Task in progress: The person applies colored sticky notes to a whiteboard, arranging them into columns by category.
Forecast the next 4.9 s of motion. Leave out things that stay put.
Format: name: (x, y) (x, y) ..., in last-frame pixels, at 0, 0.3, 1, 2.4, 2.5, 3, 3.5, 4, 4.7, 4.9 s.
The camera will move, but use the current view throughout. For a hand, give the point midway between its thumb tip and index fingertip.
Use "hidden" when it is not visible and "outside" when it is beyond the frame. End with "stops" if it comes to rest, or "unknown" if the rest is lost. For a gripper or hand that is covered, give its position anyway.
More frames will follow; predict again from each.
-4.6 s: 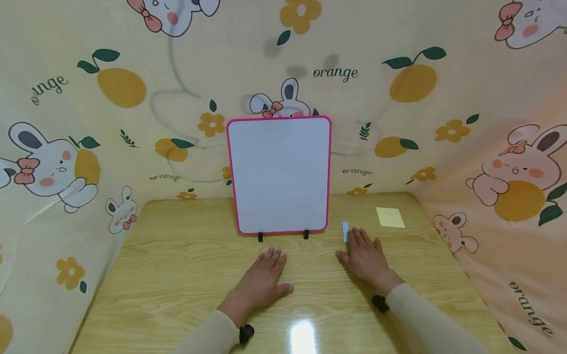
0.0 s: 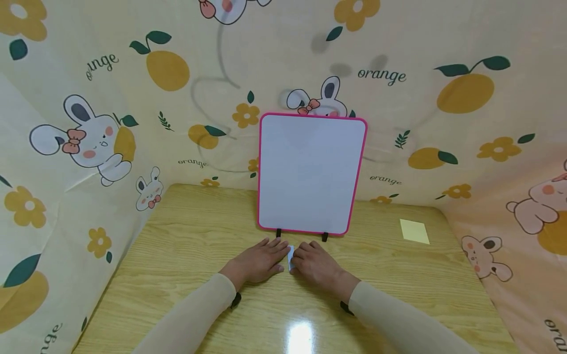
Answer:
light blue sticky note strip: hidden hidden hidden hidden hidden (290, 254) (291, 254) (291, 250) (293, 242) (293, 241)
right hand: (298, 267) (298, 266) (302, 264) (302, 262) (302, 261) (301, 261) (303, 250) (303, 239) (306, 230) (306, 228)

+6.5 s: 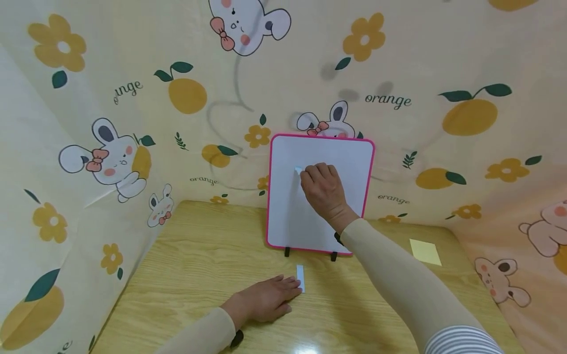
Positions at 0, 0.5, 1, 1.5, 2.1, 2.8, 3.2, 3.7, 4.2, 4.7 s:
right hand: (311, 176) (309, 178) (304, 184) (302, 189) (304, 195) stops

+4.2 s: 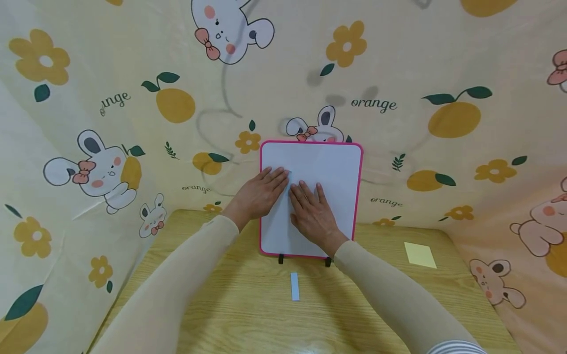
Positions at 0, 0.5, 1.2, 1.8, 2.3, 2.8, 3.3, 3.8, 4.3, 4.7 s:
left hand: (288, 189) (289, 187) (288, 186) (285, 203) (285, 214) (285, 245) (289, 273) (293, 290) (295, 293) (297, 294)

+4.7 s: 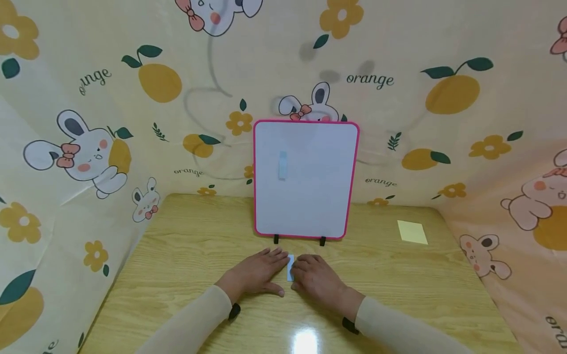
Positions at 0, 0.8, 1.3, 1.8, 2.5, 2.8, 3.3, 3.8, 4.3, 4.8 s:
right hand: (297, 279) (297, 276) (298, 275) (297, 275) (299, 267) (299, 267) (301, 265) (301, 265) (300, 256) (300, 248)

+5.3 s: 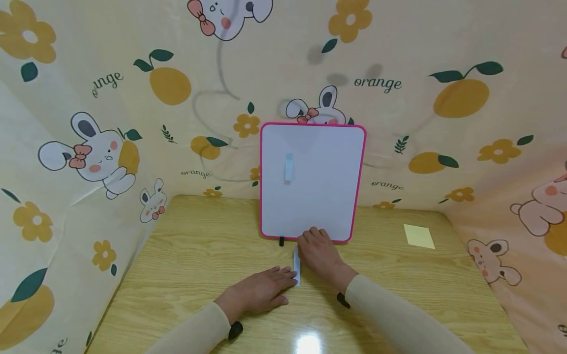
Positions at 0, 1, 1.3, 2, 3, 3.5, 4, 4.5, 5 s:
light blue sticky note strip: (297, 258) (297, 255) (298, 252) (294, 208) (286, 194) (286, 196) (286, 200) stops
right hand: (307, 246) (309, 241) (309, 237) (304, 207) (296, 195) (296, 199) (294, 202) (293, 214) (294, 214)

